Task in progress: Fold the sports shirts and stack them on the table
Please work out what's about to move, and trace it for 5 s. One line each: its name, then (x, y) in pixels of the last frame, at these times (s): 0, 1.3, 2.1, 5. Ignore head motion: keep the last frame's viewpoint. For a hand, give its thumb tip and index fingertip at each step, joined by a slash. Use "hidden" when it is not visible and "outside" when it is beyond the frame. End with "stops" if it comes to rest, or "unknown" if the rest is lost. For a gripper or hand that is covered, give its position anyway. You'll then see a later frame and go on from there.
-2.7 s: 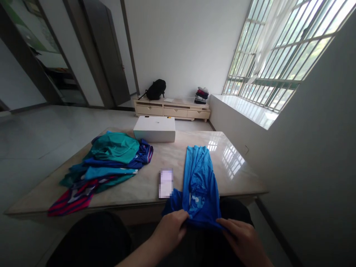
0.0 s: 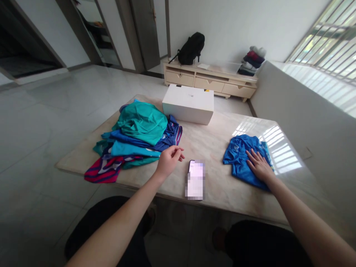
bright blue sports garment: (246, 158) (253, 162) stops
teal green sports garment: (142, 122) (142, 122) (141, 124) (245, 251)
left hand: (181, 152)/(183, 153) (181, 149)/(182, 150) (149, 144)/(143, 138) unknown

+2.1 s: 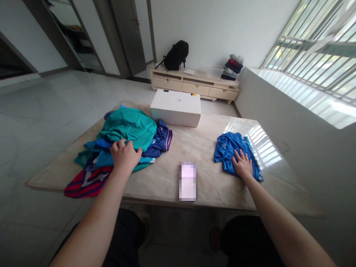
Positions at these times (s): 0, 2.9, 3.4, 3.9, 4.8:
teal green sports garment: (130, 128) (235, 239) outside (259, 259) (236, 218)

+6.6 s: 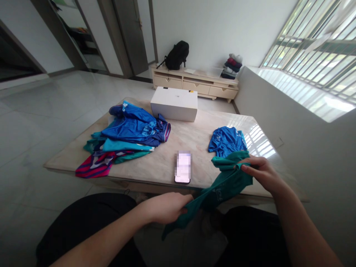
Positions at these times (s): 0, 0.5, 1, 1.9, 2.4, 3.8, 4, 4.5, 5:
teal green sports garment: (221, 186) (212, 197) (198, 228) (197, 217) (201, 226) (195, 231) (195, 235) (193, 233) (196, 246)
left hand: (187, 213)/(190, 212) (172, 194)/(174, 204) (163, 228)/(170, 233) (146, 212)/(143, 224) unknown
right hand: (240, 167)/(236, 167) (247, 181)/(241, 184) outside (252, 220)/(238, 219) (245, 261)/(235, 253) (203, 234)/(198, 221) (203, 234)/(198, 218) (200, 226)/(196, 211) (189, 231)/(184, 214)

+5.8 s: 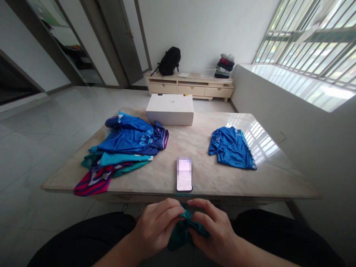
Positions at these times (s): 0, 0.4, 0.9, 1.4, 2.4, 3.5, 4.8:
teal green sports garment: (184, 228) (184, 226) (187, 224) (194, 235) outside outside outside
left hand: (178, 215)/(185, 212) (179, 215)/(186, 213) (178, 214)/(185, 212) (169, 235)/(175, 237) outside outside unknown
right hand: (194, 231)/(190, 220) (192, 230)/(184, 222) (200, 230)/(206, 226) (218, 243)/(225, 248) outside outside (345, 129)/(308, 137)

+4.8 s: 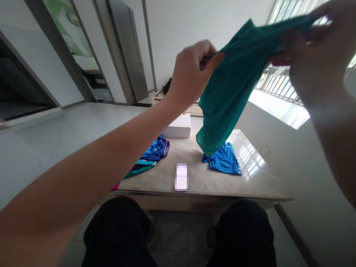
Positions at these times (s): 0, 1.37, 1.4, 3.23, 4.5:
teal green sports garment: (231, 85) (203, 163) (203, 163) (219, 150) (222, 156)
left hand: (223, 49)/(212, 65) (207, 183)/(209, 175) (206, 181)/(208, 175) (220, 162)/(222, 164) (135, 159)/(135, 158)
right hand: (252, 136)/(248, 141) (215, 159)/(219, 160) (215, 159)/(219, 160) (237, 164)/(232, 163) (208, 152)/(210, 148)

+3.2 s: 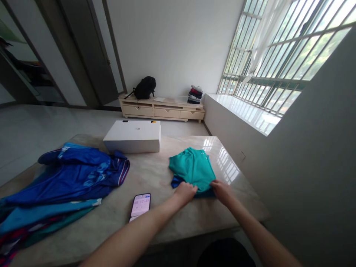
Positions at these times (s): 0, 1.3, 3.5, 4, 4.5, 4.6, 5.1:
teal green sports garment: (194, 168) (197, 176) stops
royal blue printed sports garment: (70, 177) (70, 177) outside outside outside outside outside
left hand: (195, 188)/(197, 190) (53, 207)/(59, 202) outside (180, 264)/(178, 249) unknown
right hand: (214, 186)/(209, 185) (179, 175)/(184, 167) outside outside outside outside outside

